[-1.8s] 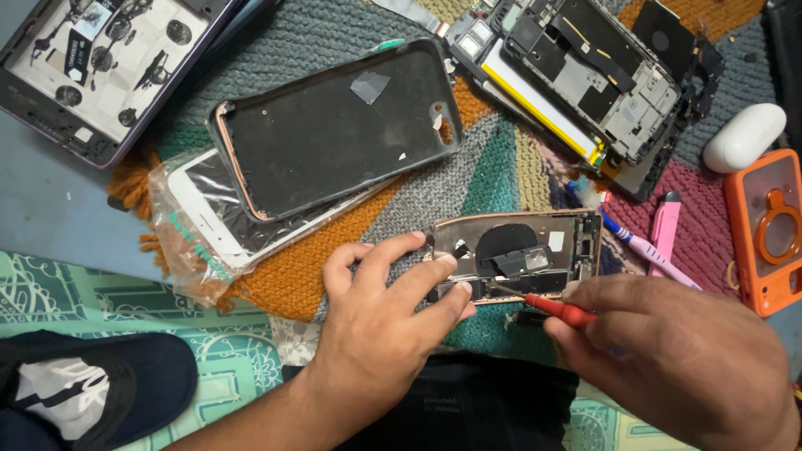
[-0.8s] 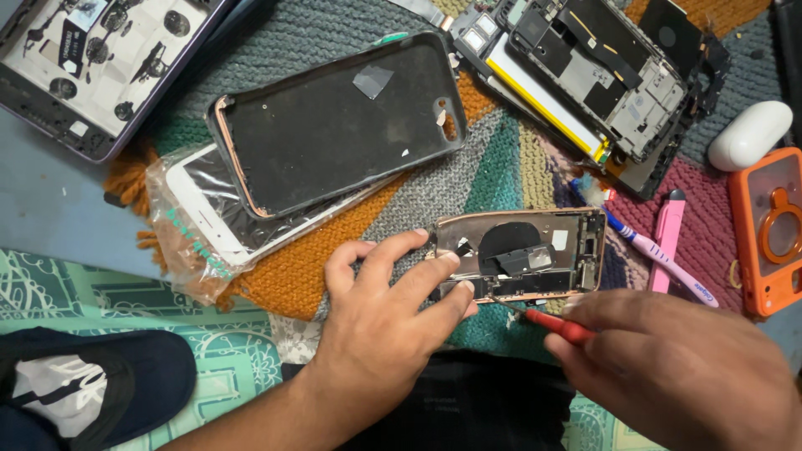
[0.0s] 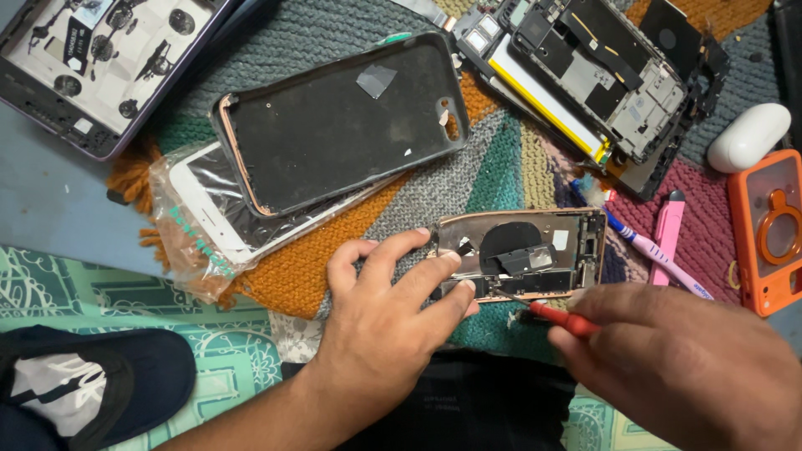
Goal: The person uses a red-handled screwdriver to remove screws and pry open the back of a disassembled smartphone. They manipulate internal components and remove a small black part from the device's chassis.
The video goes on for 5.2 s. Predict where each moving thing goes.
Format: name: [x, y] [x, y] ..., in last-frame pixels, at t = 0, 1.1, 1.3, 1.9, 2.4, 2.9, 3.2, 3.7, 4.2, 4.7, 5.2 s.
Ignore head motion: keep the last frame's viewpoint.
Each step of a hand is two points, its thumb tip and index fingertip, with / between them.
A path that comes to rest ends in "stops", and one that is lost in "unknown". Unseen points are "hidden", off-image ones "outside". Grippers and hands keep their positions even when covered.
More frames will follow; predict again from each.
red-handled screwdriver: [564, 319] [545, 309] [522, 301] [517, 294] [520, 294] [512, 293] [511, 295] [538, 302] [560, 306] [552, 309] [560, 308]
left hand: [468, 315]/[469, 286] [468, 314]/[467, 287] [468, 314]/[467, 287] [467, 315]/[465, 285] [468, 315]/[466, 286] [470, 316]/[466, 285] [470, 316]/[466, 286] [470, 317]/[466, 287] [469, 318]/[466, 288] [459, 321]/[467, 292] [457, 323]/[457, 297]
right hand: [568, 350]/[579, 339] [551, 347]/[569, 327] [568, 372]/[557, 340] [548, 357]/[531, 300] [561, 348]/[544, 307] [555, 357]/[532, 307] [554, 356]/[536, 311] [559, 351]/[565, 323] [570, 339]/[598, 317] [559, 342]/[584, 320] [586, 347]/[579, 332]

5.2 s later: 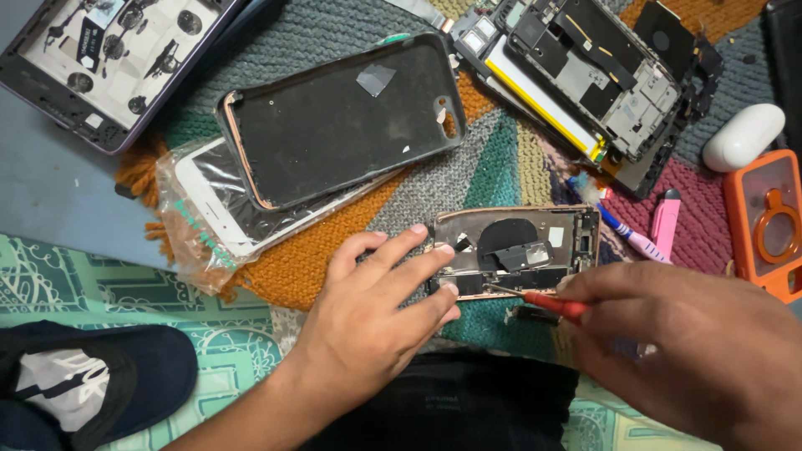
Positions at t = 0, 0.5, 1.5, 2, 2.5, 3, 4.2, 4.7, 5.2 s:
red-handled screwdriver: [555, 304] [551, 295] [713, 277] [655, 255] [590, 296] [557, 292] [566, 293] [555, 287] [552, 280]
rose-gold opened phone chassis: [515, 252] [519, 255] [524, 256] [522, 253] [522, 251] [522, 251] [521, 267] stops
left hand: [450, 319]/[449, 293] [466, 301]/[464, 265] [463, 314]/[472, 283] [467, 315]/[471, 288] [464, 318]/[471, 280] [463, 311]/[463, 280] [472, 334]/[462, 271] [472, 334]/[461, 269] [474, 332]/[458, 255]
right hand: [582, 343]/[575, 328] [562, 319]/[594, 298] [706, 280]/[769, 259] [641, 260]/[704, 250] [592, 302]/[645, 275] [551, 306]/[600, 275] [556, 307]/[612, 295] [548, 302]/[597, 289] [545, 297]/[594, 280]

